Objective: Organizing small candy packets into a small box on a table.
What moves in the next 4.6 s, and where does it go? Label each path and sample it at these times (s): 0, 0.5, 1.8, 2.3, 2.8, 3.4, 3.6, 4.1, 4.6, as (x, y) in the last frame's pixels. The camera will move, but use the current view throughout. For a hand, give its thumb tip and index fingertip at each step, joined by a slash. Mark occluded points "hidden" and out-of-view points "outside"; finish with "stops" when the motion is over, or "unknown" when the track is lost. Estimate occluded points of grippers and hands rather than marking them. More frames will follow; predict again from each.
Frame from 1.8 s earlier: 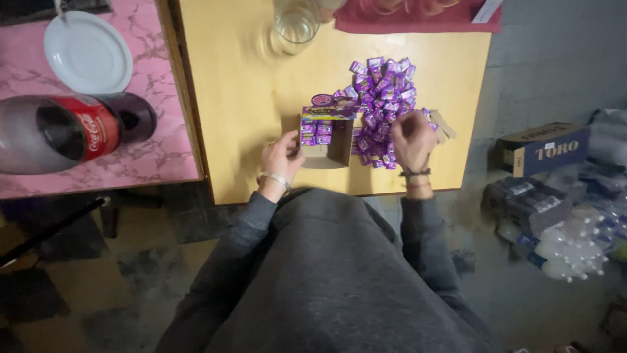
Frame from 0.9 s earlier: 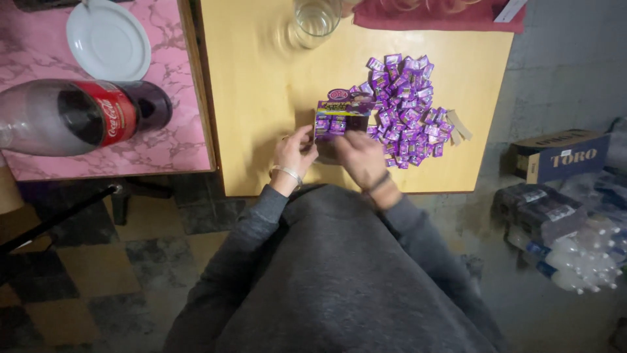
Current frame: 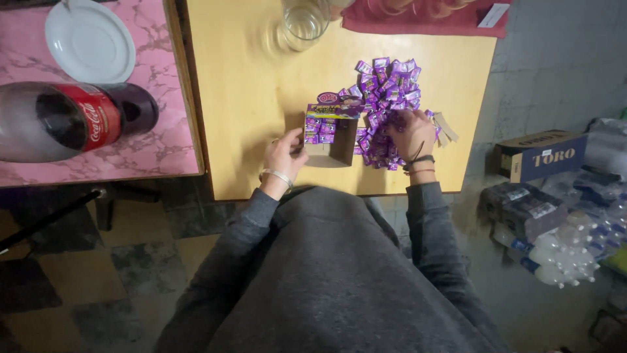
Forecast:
purple candy packet: hidden hidden hidden (326, 132) hidden hidden hidden (314, 150) (314, 150)
right hand: (395, 124)/(398, 113) (342, 143)/(341, 141) (389, 101)/(400, 89) (322, 144)/(326, 137) (321, 135)/(321, 131) (314, 143)/(320, 133) (316, 139)/(318, 133) (399, 96)/(402, 99) (377, 120)/(380, 115)

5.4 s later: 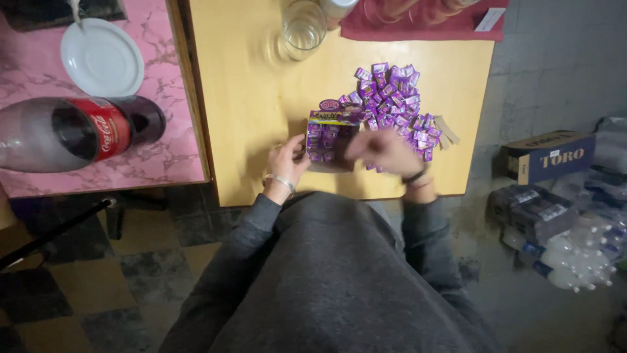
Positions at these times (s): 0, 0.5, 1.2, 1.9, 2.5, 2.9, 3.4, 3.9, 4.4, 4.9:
right hand: (356, 148)/(352, 145) (383, 111)/(388, 105) (309, 161)/(307, 149) (368, 126)/(378, 123) (333, 158)/(338, 147) (316, 156)/(320, 151) (339, 159)/(337, 155) (385, 142)/(390, 132) (321, 142)/(320, 136) (314, 153)/(313, 146)

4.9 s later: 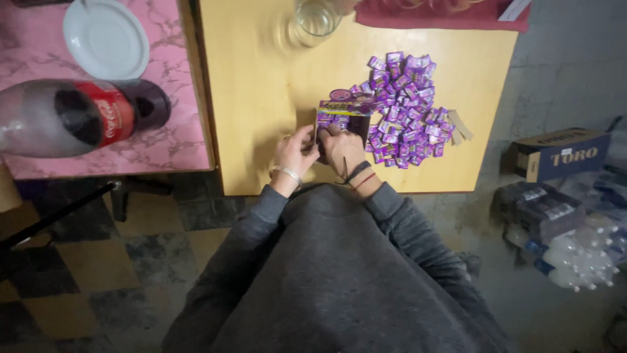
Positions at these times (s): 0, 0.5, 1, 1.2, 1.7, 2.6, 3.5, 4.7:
purple candy packet: hidden (398, 116) (359, 138) (339, 120) hidden hidden hidden hidden
right hand: (323, 144)/(322, 137) (398, 123)/(401, 106) (354, 146)/(370, 136) (332, 134)/(343, 131) (364, 140)/(372, 138) (326, 147)/(336, 137) (376, 116)/(393, 111) (360, 146)/(364, 143)

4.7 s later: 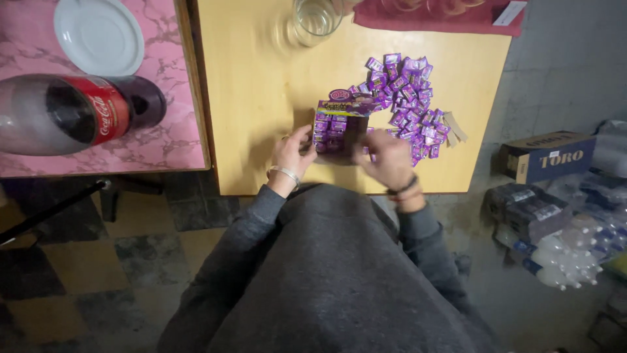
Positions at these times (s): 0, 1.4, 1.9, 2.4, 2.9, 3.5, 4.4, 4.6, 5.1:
right hand: (358, 147)/(362, 144) (400, 135)/(407, 130) (375, 151)/(386, 125) (323, 153)/(322, 148) (411, 133)/(420, 126) (415, 129)/(426, 119) (329, 127)/(336, 124) (329, 135)/(321, 126) (393, 121)/(409, 115)

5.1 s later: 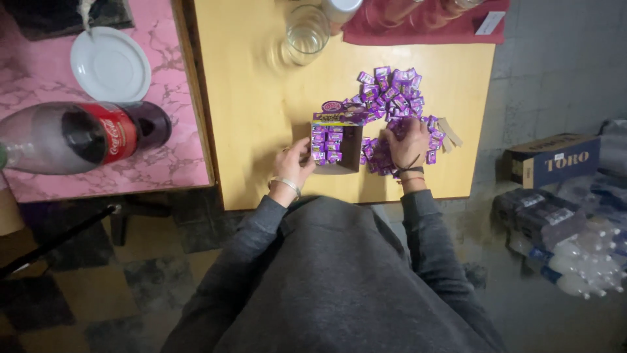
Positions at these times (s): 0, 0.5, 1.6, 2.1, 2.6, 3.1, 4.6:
left hand: (313, 158)/(310, 139) (315, 157)/(311, 138) (315, 157)/(310, 139) (334, 146)/(332, 130) (331, 152)/(332, 131) (301, 177)/(307, 164) (313, 171)/(313, 161)
right hand: (387, 130)/(402, 123) (348, 146)/(352, 140) (344, 160)/(343, 153) (405, 160)/(416, 158) (378, 151)/(379, 144) (327, 143)/(330, 136) (416, 146)/(422, 147)

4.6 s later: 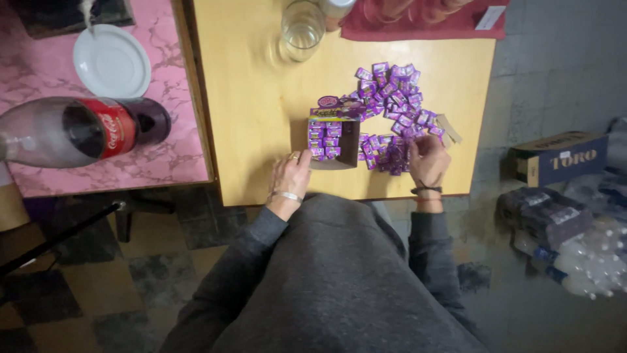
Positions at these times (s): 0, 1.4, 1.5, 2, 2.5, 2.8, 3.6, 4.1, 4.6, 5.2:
purple candy packet: hidden hidden hidden hidden hidden hidden (395, 121) (349, 142) (335, 139) hidden
left hand: (307, 167)/(307, 157) (313, 169)/(312, 157) (312, 169)/(311, 157) (312, 169)/(311, 158) (313, 168)/(311, 157) (313, 168)/(311, 160) (333, 183)/(323, 163) (329, 180)/(320, 155) (323, 176)/(324, 163) (341, 209)/(340, 189)
right hand: (411, 142)/(417, 143) (331, 143)/(337, 131) (335, 143)/(344, 135) (392, 126)/(412, 124) (392, 135)/(398, 135) (320, 143)/(323, 138) (390, 124)/(399, 118) (354, 146)/(356, 140) (341, 149)/(341, 141) (624, 210)/(601, 195)

